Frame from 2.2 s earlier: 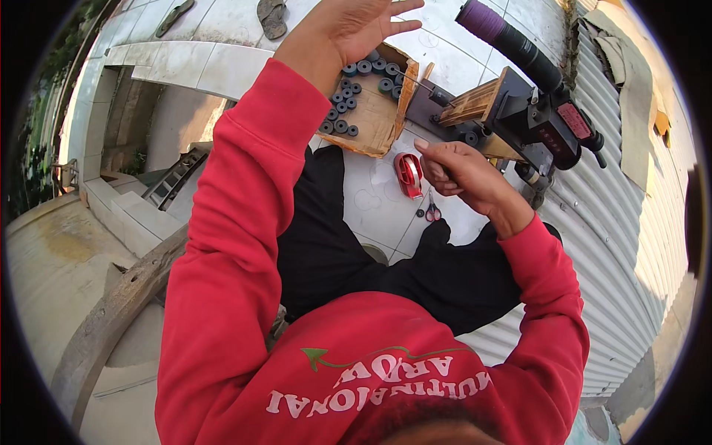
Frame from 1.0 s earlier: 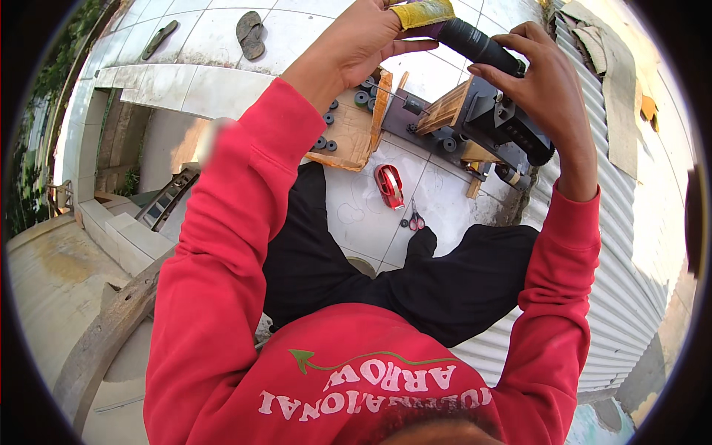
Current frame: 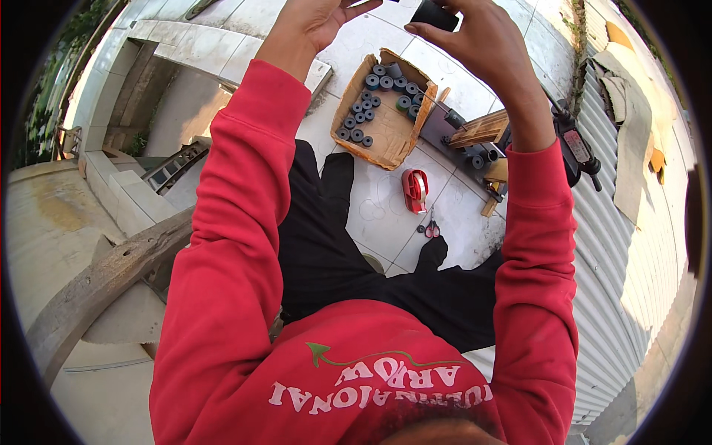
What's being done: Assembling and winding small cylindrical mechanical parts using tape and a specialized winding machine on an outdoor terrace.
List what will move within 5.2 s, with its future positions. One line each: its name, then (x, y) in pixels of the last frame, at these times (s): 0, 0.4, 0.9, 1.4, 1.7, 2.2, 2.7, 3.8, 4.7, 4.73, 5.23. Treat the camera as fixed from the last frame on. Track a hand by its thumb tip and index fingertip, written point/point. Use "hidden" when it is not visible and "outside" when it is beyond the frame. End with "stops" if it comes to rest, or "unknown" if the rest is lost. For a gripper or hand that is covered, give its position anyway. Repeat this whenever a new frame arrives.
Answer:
purple thread spool: (388, 47) (357, 77) (331, 105) (345, 99) (369, 106) (386, 112) (402, 118) hidden hidden hidden hidden
stack of dark spool cores: (434, 16) (394, 162) hidden hidden hidden hidden hidden hidden hidden hidden hidden
black thread spool: hidden hidden hidden hidden hidden hidden (383, 120) hidden (391, 105) (391, 100) (407, 64)
left hand: outside outside (347, 104)/(328, 90) (359, 102)/(338, 84) (370, 113)/(359, 92) (402, 134)/(414, 128) (380, 125)/(390, 109) (396, 129)/(403, 119) (374, 121)/(383, 106) (375, 117)/(382, 98) (375, 74)/(372, 9)
right hand: (409, 35)/(436, 8) (390, 151)/(399, 159) (379, 105)/(389, 89) (389, 103)/(390, 89) (387, 97)/(392, 89) (409, 211)/(409, 205) (403, 223)/(401, 217) (399, 227)/(399, 219) (378, 224)/(381, 218) (378, 220)/(381, 214) (441, 142)/(446, 115)

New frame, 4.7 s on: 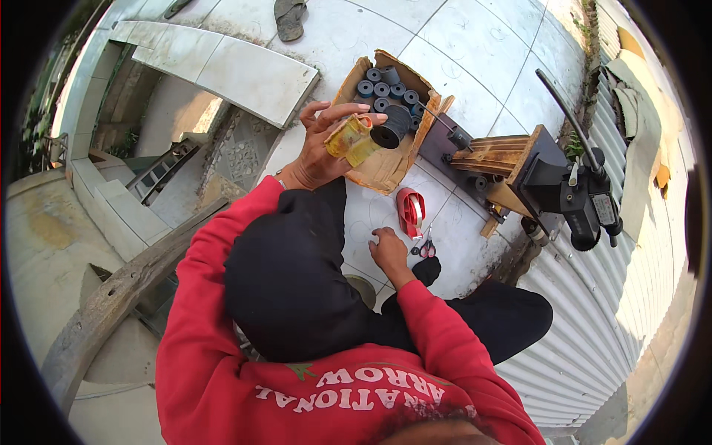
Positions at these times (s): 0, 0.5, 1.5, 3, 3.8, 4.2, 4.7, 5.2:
black thread spool: (390, 126) (421, 117) (467, 290) (445, 189) (428, 166) (429, 167) (447, 165) (409, 112)
left hand: (370, 144)/(380, 125) (366, 150)/(366, 14) (441, 295)/(466, 182) (415, 176)/(436, 157) (386, 151)/(410, 148) (389, 149)/(412, 147) (397, 146)/(434, 143) (351, 112)/(397, 94)
right hand: (372, 241)/(376, 233) (453, 208)/(463, 171) (453, 317)/(543, 253) (415, 223)/(432, 176) (402, 212)/(408, 183) (402, 212)/(409, 183) (444, 136)/(455, 110) (428, 115)/(431, 93)

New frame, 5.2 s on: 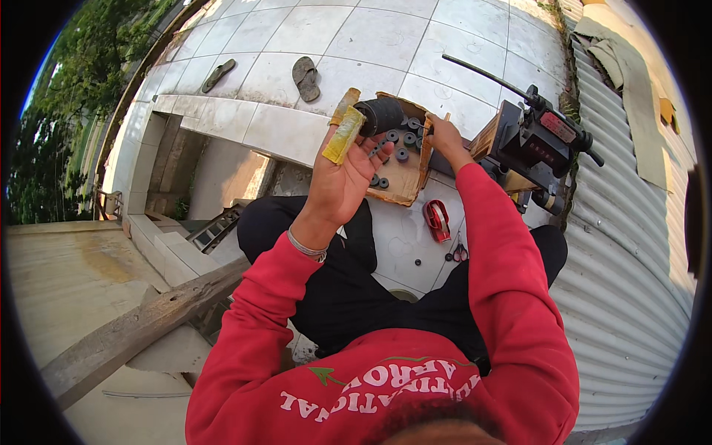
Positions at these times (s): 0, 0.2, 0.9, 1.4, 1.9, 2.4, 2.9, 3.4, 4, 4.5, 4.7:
black thread spool: (379, 116) (375, 106) (350, 93) (359, 92) (365, 91) (367, 96) (355, 101) (327, 92) (310, 86) (295, 82) (289, 80)
dark plastic spool core: hidden (407, 113) (430, 45) (440, 50) (490, 73) (521, 89) (521, 85) (523, 93) stops
dark plastic spool core: hidden hidden hidden hidden hidden hidden hidden hidden hidden (378, 163) (386, 109)
left hand: (345, 122)/(371, 108) (339, 117)/(361, 100) (331, 111)/(330, 93) (341, 112)/(340, 91) (343, 108)/(342, 90) (348, 117)/(345, 94) (335, 118)/(338, 99) (308, 114)/(313, 93) (249, 104)/(265, 85) (251, 107)/(262, 87) (263, 97)/(271, 81)
right hand: (434, 137)/(432, 118) (406, 124)/(406, 102) (420, 43)/(418, 33) (431, 53)/(430, 40) (485, 75)/(476, 57) (524, 101)/(509, 77) (527, 103)/(508, 68) (499, 65)/(492, 35) (388, 183)/(378, 170) (379, 155)/(378, 154) (374, 107)/(369, 99)

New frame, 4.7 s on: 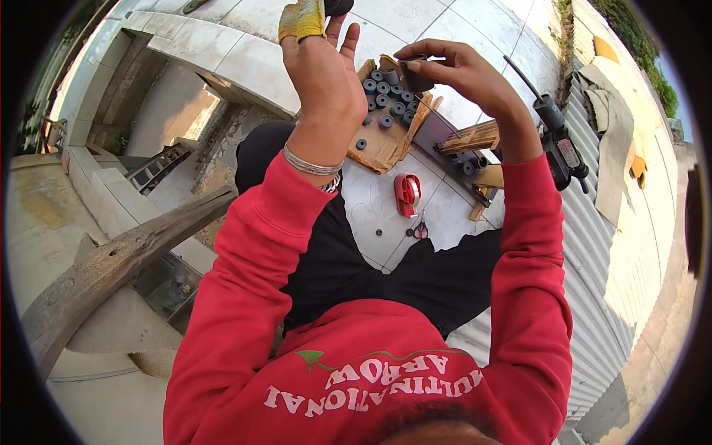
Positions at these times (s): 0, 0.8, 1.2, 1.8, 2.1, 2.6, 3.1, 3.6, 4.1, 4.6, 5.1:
black thread spool: (338, 4) (380, 12) (441, 138) hidden hidden hidden hidden hidden (383, 190) (385, 167) (381, 163)
dark plastic spool core: (417, 73) (502, 45) (510, 61) (503, 59) (526, 81) (533, 91) stops
left hand: (301, 11)/outside (364, 33)/(346, 13) (420, 129)/(423, 108) (415, 189)/(421, 179) (389, 207)/(392, 202) (389, 198)/(388, 193) (385, 218)/(383, 213) (389, 199)/(383, 187) (380, 191)/(360, 182) (380, 166)/(369, 171) (378, 168)/(368, 170)
right hand: (411, 67)/(400, 57) (487, 47)/(479, 32) (500, 65)/(495, 52) (494, 68)/(495, 48) (519, 91)/(517, 71) (390, 217)/(387, 214) (380, 247)/(377, 247) (388, 241)/(383, 239) (387, 242)/(381, 239) (398, 237)/(390, 233) (401, 233)/(397, 224)

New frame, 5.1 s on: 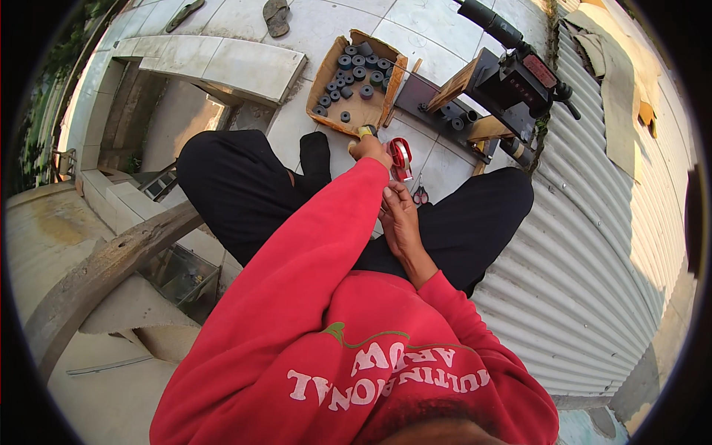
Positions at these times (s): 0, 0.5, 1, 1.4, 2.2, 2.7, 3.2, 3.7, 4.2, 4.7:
black thread spool: (368, 132) (370, 133) (363, 134) (379, 157) (364, 173) (365, 182) (360, 121) (352, 22) outside outside
dark plastic spool core: hidden hidden hidden hidden hidden hidden hidden hidden (328, 108) outside
left hand: (365, 137)/(358, 141) (364, 134)/(354, 137) (365, 134)/(355, 132) (377, 164)/(371, 148) (384, 182)/(380, 172) (383, 178)/(379, 169) (377, 133)/(375, 127) (346, 23)/outside outside outside
right hand: (385, 192)/(382, 185) (385, 197)/(375, 196) (375, 202)/(370, 197) (370, 204)/(365, 200) (368, 194)/(368, 195) (351, 201)/(358, 206) (396, 119)/(396, 128) (342, 115)/(332, 105) (329, 115)/(330, 101) outside

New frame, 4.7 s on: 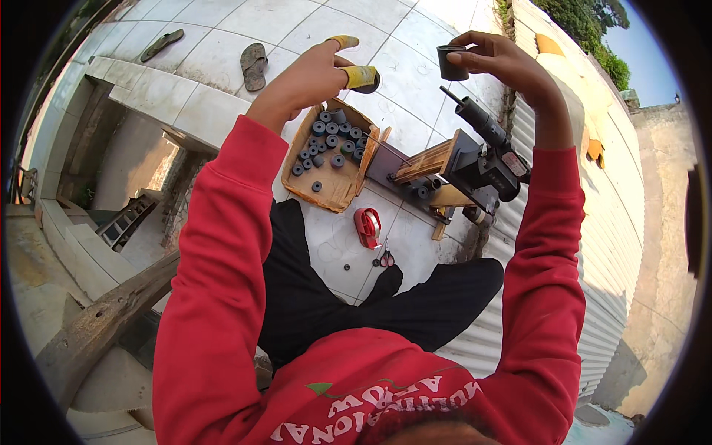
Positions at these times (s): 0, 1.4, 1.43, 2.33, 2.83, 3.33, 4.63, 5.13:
dark plastic spool core: (453, 62) (447, 96) stops
small black round nut: (346, 267) (346, 267) (346, 267) (346, 267) (384, 243) (481, 175) hidden hidden
left hand: (347, 74)/(350, 47) (465, 140)/(466, 114) (466, 142)/(465, 116) (479, 118)/(476, 96) (489, 130)/(479, 120) (482, 137)/(472, 110) (490, 142)/(479, 115) (487, 141)/(477, 105)
right hand: (450, 59)/(449, 48) (454, 101)/(452, 85) (452, 98)/(451, 83) (363, 277)/(359, 266) (349, 269)/(347, 266) (478, 187)/(458, 166) (433, 93)/(446, 89) (431, 97)/(451, 87)

